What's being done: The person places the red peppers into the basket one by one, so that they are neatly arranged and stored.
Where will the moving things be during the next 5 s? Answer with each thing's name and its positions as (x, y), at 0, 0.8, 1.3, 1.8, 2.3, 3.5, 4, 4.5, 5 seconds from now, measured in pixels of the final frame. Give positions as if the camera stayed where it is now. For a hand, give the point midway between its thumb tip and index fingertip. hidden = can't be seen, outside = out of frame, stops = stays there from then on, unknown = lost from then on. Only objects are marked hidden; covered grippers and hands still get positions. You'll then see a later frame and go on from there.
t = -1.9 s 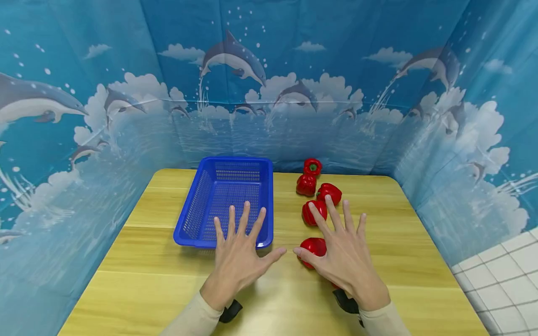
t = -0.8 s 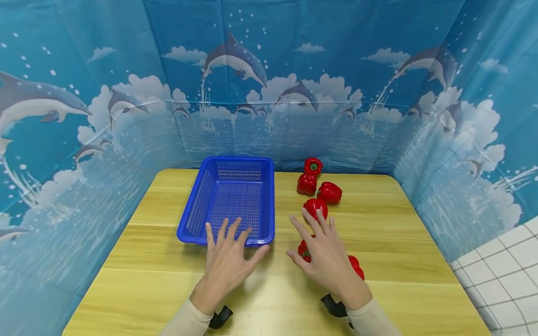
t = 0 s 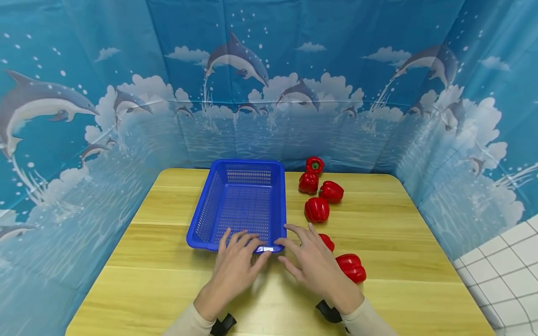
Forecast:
red bell pepper: (350, 269) (350, 269) (348, 267) (347, 262) (352, 238) (299, 199) (279, 185) (261, 175) (247, 173)
left hand: (274, 248) (238, 227) (224, 216) stops
right hand: (285, 251) (330, 252) (346, 268) (347, 265) (350, 236) (298, 197) (278, 182) (263, 174) (251, 172)

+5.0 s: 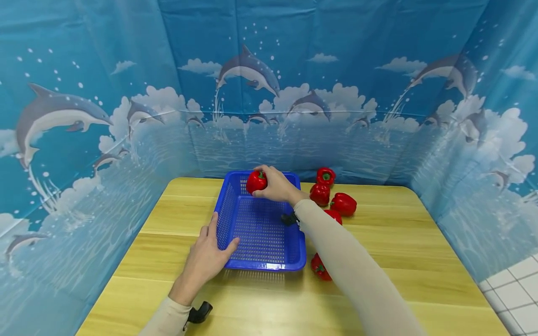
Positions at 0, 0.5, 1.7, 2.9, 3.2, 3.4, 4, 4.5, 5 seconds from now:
red bell pepper: (257, 183) (246, 189) (243, 196) stops
right hand: (261, 182) (252, 191) (261, 195) (306, 221) (320, 234) (325, 248) (329, 267) stops

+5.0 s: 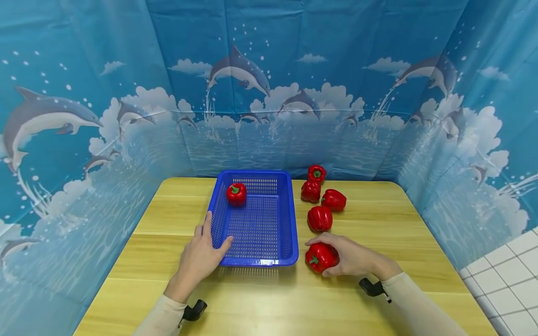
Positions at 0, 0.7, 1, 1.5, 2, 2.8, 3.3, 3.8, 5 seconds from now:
red bell pepper: (321, 258) (319, 253) (320, 247) (323, 239) (320, 230) (309, 214) (298, 203) (284, 195) (262, 187)
right hand: (322, 259) (321, 254) (321, 248) (323, 239) (321, 229) (312, 215) (301, 203) (287, 195) (266, 186)

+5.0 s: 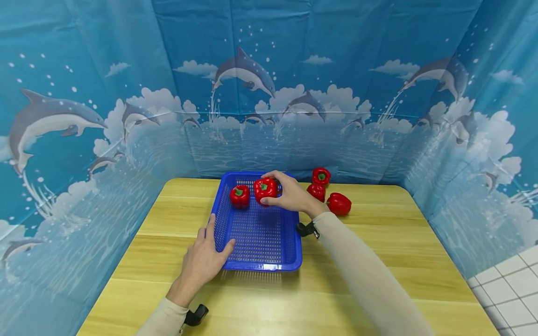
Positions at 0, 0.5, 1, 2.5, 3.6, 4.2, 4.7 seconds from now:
right hand: (270, 189) (264, 188) (262, 190) (266, 190) (268, 187) (277, 194) (292, 201)

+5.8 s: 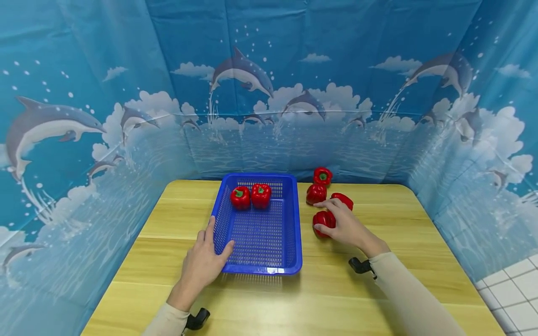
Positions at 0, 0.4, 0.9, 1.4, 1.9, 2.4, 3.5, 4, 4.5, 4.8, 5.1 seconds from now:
red bell pepper: (324, 224) (323, 223) (321, 226) (321, 227) (320, 228) (318, 229) (319, 230) (317, 228) (316, 227) (314, 224) (312, 220)
right hand: (323, 216) (326, 218) (324, 224) (324, 226) (325, 226) (325, 226) (325, 227) (324, 223) (324, 221) (323, 219) (322, 214)

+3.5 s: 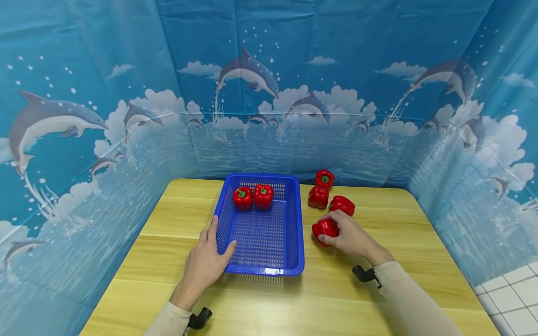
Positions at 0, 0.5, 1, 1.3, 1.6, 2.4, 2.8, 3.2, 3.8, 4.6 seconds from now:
red bell pepper: (325, 231) (324, 230) (323, 228) (323, 225) (322, 221) (312, 208) (298, 205) (284, 203) (266, 202) (251, 208)
right hand: (327, 229) (327, 225) (327, 223) (326, 221) (325, 216) (315, 205) (300, 205) (286, 203) (270, 202) (257, 209)

